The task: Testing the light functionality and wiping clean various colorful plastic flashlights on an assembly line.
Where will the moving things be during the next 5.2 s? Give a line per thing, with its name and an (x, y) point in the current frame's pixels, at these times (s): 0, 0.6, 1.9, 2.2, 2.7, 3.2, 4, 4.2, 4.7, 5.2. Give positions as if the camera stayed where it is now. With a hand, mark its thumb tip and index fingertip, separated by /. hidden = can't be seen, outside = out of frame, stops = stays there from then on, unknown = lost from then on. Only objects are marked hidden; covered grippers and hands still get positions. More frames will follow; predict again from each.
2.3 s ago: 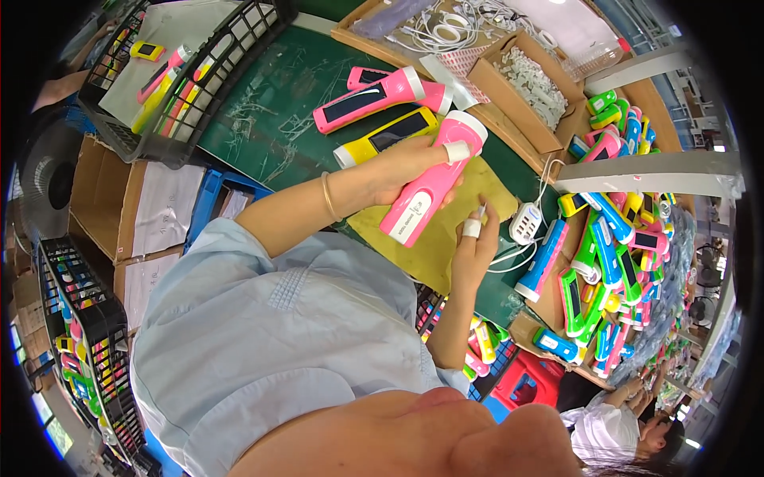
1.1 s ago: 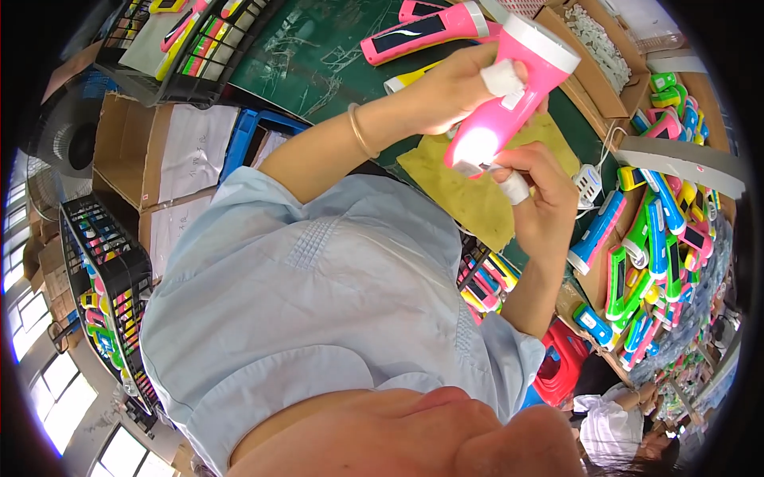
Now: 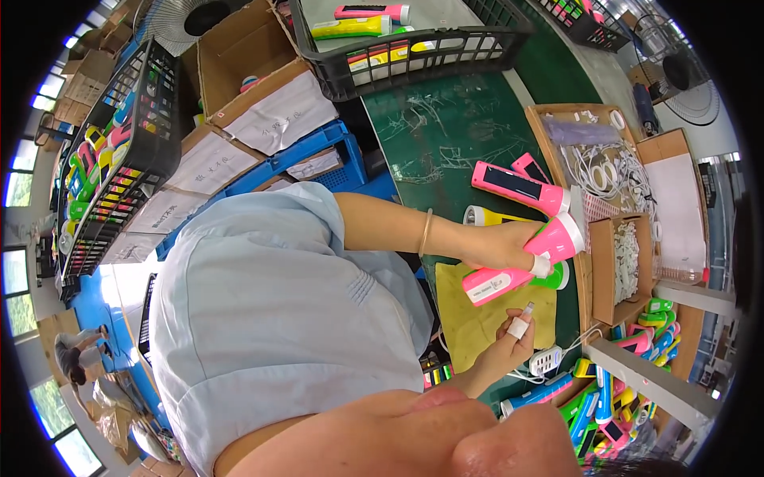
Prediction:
pink and green flashlight: (525, 260) (527, 276) (531, 273) (527, 283) (619, 445) (602, 433) stops
pink and yellow flashlight: (521, 188) (521, 188) (521, 188) (521, 188) (530, 185) (535, 416) (543, 287) (538, 283) (574, 233) (552, 264)
white USB charging cable: (528, 311) (540, 298) (529, 349) (524, 348) (576, 416) (559, 393) (510, 335) (512, 333) (534, 332) (539, 290)
white multi-port USB charger: (546, 360) (546, 360) (546, 360) (546, 360) (554, 376) (568, 349) (550, 360) stops
left hand: (549, 275)/(550, 259) (520, 306)/(545, 262) (568, 217)/(569, 251) (573, 228)/(571, 265) (494, 190)/(511, 159) (497, 315)/(475, 346) (573, 290)/(567, 292) (571, 279)/(564, 289) (586, 243)/(590, 188) (576, 252)/(576, 265)
right hand: (524, 316)/(510, 314) (537, 307)/(529, 310) (515, 287)/(519, 271) (520, 291)/(503, 277) (619, 444)/(616, 442) (534, 377)/(555, 369) (505, 331)/(527, 325) (506, 332)/(523, 326) (532, 333)/(538, 322) (539, 294)/(548, 293)

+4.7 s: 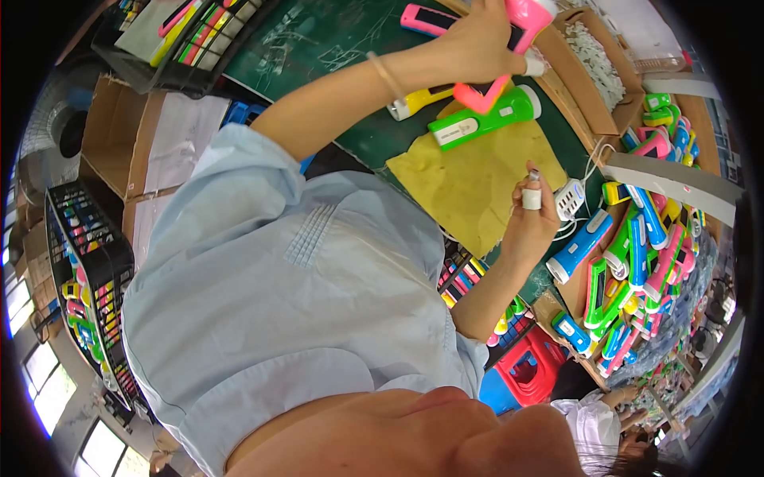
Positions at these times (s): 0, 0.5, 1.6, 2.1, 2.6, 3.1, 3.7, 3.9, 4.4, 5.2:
pink and yellow flashlight: (507, 50) (497, 94) (477, 198) (489, 129) (484, 138) (494, 125) (483, 119) (490, 122) (692, 268) hidden
yellow and pink flashlight: (427, 98) (427, 98) (427, 98) (427, 98) (427, 98) (427, 98) (427, 98) (427, 98) (451, 94) (485, 148)
white USB charging cable: (534, 178) (505, 130) (532, 225) (505, 175) (506, 155) (504, 145) (536, 175) (519, 159) (608, 240) (519, 209)
white multi-port USB charger: (568, 199) (568, 199) (568, 199) (568, 199) (568, 199) (568, 199) (568, 199) (568, 199) (581, 209) (571, 202)
left hand: (530, 55)/outside (518, 67)/(533, 83) (461, 219)/(503, 176) (491, 175)/(492, 116) (486, 168)/(495, 108) (491, 160)/(492, 90) (481, 81)/(515, 78) (488, 92)/(512, 85) (419, 104)/(423, 82) (508, 149)/(518, 135)
right hand: (532, 180)/(533, 165) (508, 135)/(516, 128) (461, 178)/(477, 156) (501, 178)/(492, 184) (505, 167)/(499, 178) (502, 147)/(499, 150) (461, 164)/(507, 161) (463, 161)/(500, 156) (685, 251)/(685, 268) (464, 183)/(459, 171)

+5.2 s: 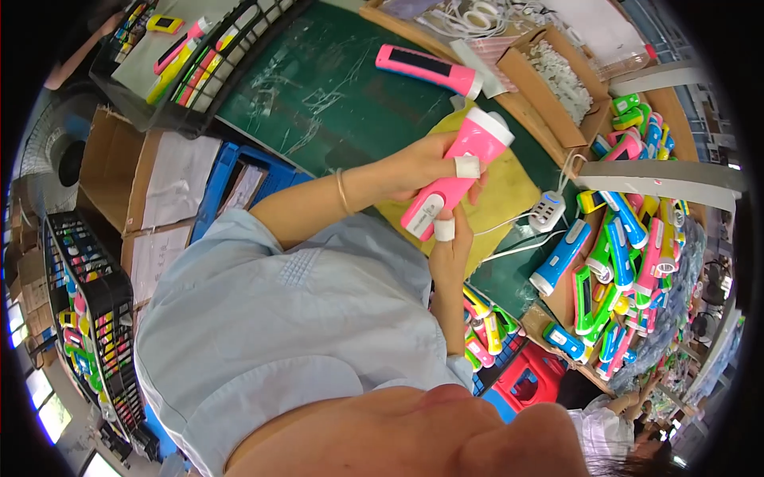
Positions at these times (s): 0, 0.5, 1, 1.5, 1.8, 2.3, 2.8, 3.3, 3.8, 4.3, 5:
yellow and pink flashlight: (457, 174) (463, 160) (446, 114) (450, 89) (451, 135) (434, 126) (435, 234) (437, 174) (446, 167) (461, 157) (440, 133)
white USB charging cable: (495, 227) (489, 211) (504, 204) (490, 178) (465, 158) (479, 226) (504, 230) (489, 220) (463, 181) (465, 185) hidden
left hand: (478, 173)/(488, 158) (491, 135)/(494, 145) (481, 104)/(470, 93) (478, 86)/(465, 68) (478, 107)/(486, 118) (428, 65)/(464, 88) (425, 235)/(457, 206) (446, 204)/(459, 136) (452, 201)/(452, 144) (462, 195)/(455, 135) (452, 123)/(471, 98)
right hand: (442, 209)/(436, 199) (491, 216)/(497, 201) (501, 209)/(497, 198) (488, 182)/(491, 175) (466, 162)/(470, 156) (412, 242)/(405, 233) (439, 206)/(451, 183) (484, 219)/(473, 227) (461, 188)/(468, 201) (471, 185)/(471, 184) (523, 205)/(522, 179)

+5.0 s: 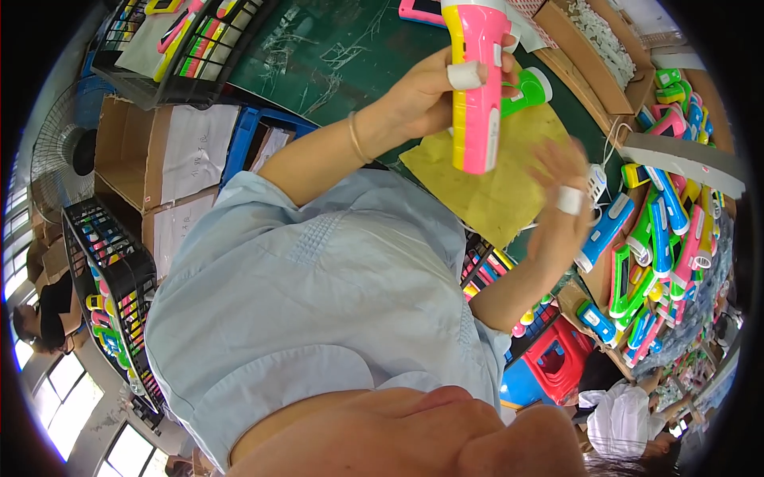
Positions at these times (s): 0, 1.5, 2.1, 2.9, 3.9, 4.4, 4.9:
green and yellow flashlight: (523, 92) (486, 138) (504, 113) (485, 95) (481, 198) (479, 116) (480, 120)
white USB charging cable: hidden (536, 188) (533, 179) (505, 130) (543, 192) (514, 164) (498, 135)
left hand: (490, 73)/(510, 48) (506, 154)/(515, 115) (536, 83)/(535, 96) (508, 61)/(521, 75) (464, 218)/(506, 171) (485, 160)/(479, 85) (481, 153)/(484, 95)
right hand: (570, 171)/(568, 142) (460, 164)/(484, 138) (528, 177)/(537, 156) (509, 136)/(515, 130) (458, 156)/(475, 127) (509, 170)/(502, 178) (502, 145)/(501, 157)

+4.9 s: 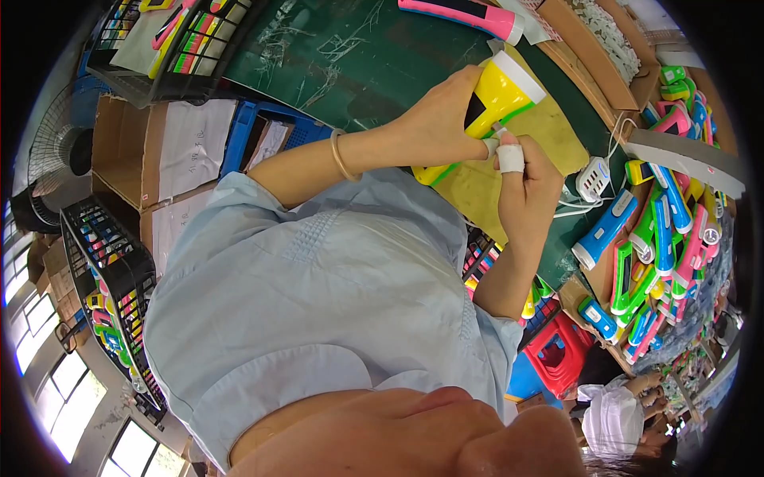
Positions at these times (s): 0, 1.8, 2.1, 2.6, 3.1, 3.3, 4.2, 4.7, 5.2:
pink and blue flashlight: (462, 13) (572, 232) (494, 141) (508, 117) (491, 112) (493, 94) (512, 108) (531, 133) (522, 156)
white USB charging cable: (500, 131) hidden (548, 209) (538, 158) (524, 155) (535, 158) (518, 165) hidden hidden
left hand: (483, 149)/(486, 90) (496, 188)/(524, 157) (515, 133)/(520, 117) (541, 108)/(539, 104) (526, 92)/(524, 94) (515, 93)/(504, 63) (523, 128)/(536, 76) (509, 156)/(553, 106) (501, 159)/(539, 126)
right hand: (505, 142)/(503, 154) (533, 167)/(566, 161) (485, 154)/(504, 130) (538, 170)/(559, 152) (526, 163)/(525, 155) (534, 166)/(530, 156) (554, 138)/(590, 125) (467, 136)/(592, 111) (458, 149)/(581, 134)

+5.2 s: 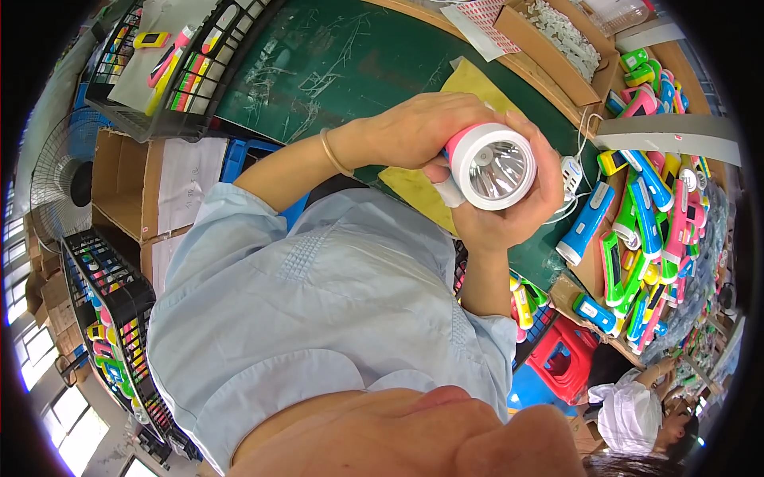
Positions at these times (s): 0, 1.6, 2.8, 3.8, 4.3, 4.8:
yellow flashlight with pink back: hidden hidden (127, 310) (86, 308) (94, 318) (99, 327)
yellow solar flashlight: hidden hidden (128, 333) (120, 364) (114, 366) (99, 356)
left hand: (467, 168)/(497, 132) (356, 140)/(364, 125) (121, 327)/(123, 324) (106, 369)/(114, 366) (109, 371)/(119, 363) (92, 360)/(98, 357)

